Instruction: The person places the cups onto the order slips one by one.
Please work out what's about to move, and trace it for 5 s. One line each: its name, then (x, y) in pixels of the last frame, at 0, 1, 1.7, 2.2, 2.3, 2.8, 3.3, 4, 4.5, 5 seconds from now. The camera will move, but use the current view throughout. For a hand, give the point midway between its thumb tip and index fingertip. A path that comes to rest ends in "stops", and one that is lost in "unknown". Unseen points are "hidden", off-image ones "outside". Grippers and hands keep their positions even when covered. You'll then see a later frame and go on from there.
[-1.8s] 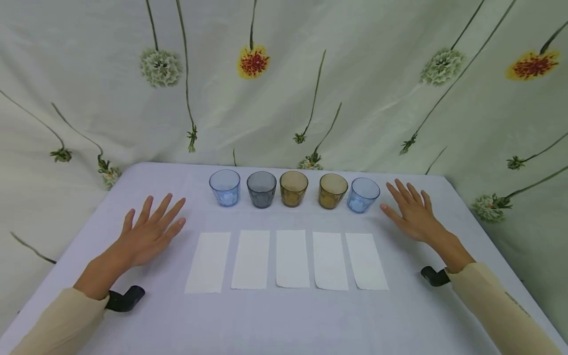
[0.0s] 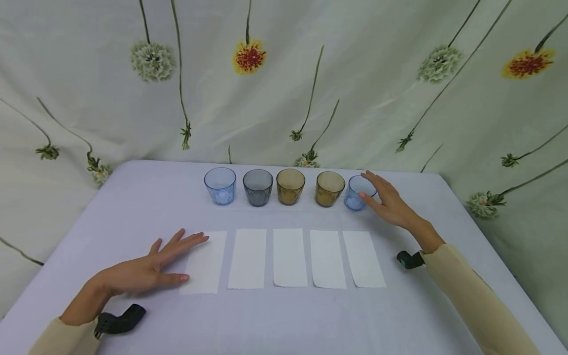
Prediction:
light blue glass cup: (359, 193) (359, 193) (358, 195) (361, 200) (362, 201) (368, 208) (372, 218) (373, 230) (373, 238) (372, 241)
right hand: (349, 184) (346, 183) (345, 187) (348, 191) (349, 192) (353, 199) (356, 210) (355, 223) (354, 231) (354, 237)

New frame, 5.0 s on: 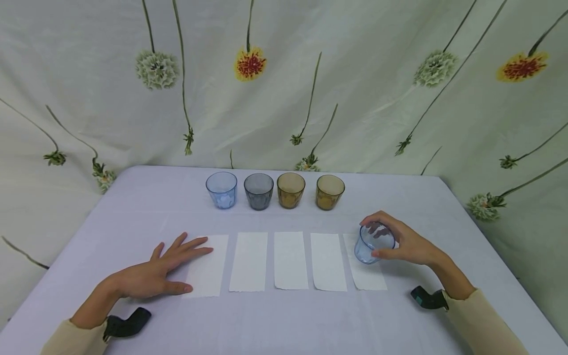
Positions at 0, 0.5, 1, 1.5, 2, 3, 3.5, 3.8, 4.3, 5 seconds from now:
right hand: (354, 238) (353, 240) (352, 242) (352, 243) (352, 242) (349, 218) (346, 203) (340, 193) (329, 185) (319, 186)

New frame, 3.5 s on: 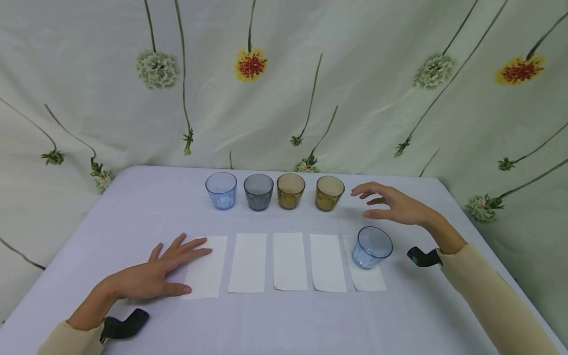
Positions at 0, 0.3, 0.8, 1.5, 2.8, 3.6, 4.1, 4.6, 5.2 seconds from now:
amber glass cup: (329, 193) (329, 193) (329, 193) (328, 194) (328, 194) (332, 196) (334, 198) (335, 205) (335, 219)
right hand: (346, 204) (340, 194) (329, 186) (319, 187) (312, 188) (316, 190) (320, 193) (318, 200) (317, 217)

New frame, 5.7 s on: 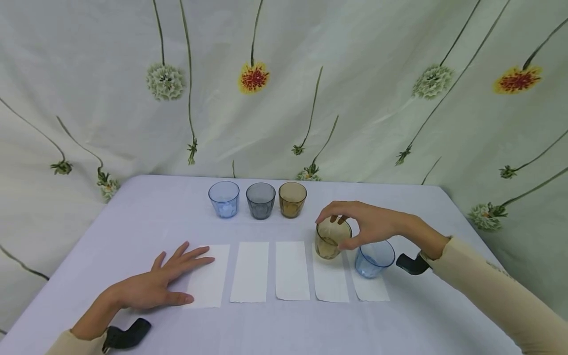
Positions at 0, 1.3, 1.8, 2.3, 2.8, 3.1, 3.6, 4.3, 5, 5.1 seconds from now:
amber glass cup: (333, 238) (335, 255) stops
right hand: (316, 235) (316, 252) (315, 253) unknown

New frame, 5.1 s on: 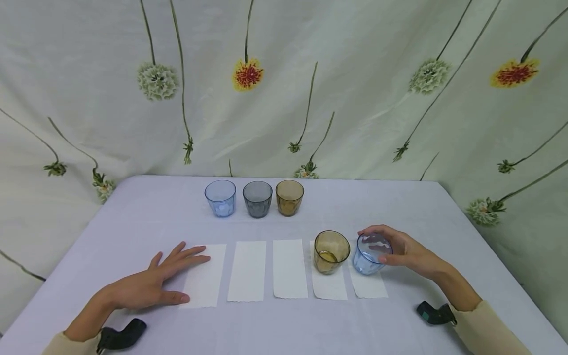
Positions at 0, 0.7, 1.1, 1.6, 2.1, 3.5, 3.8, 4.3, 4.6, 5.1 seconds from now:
left hand: (189, 276) (191, 257) (205, 242) (220, 217) (246, 198) (284, 189) stops

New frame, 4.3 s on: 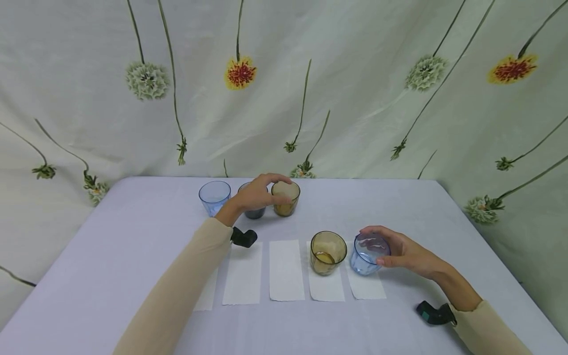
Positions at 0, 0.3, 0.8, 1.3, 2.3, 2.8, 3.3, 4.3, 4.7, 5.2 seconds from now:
amber glass cup: (286, 198) (285, 199) (285, 199) (285, 199) (283, 201) (283, 198) (282, 197) (281, 205) (279, 212) (282, 224)
left hand: (281, 192) (281, 193) (281, 193) (281, 193) (281, 194) (281, 190) (281, 189) (281, 197) (280, 205) (284, 218)

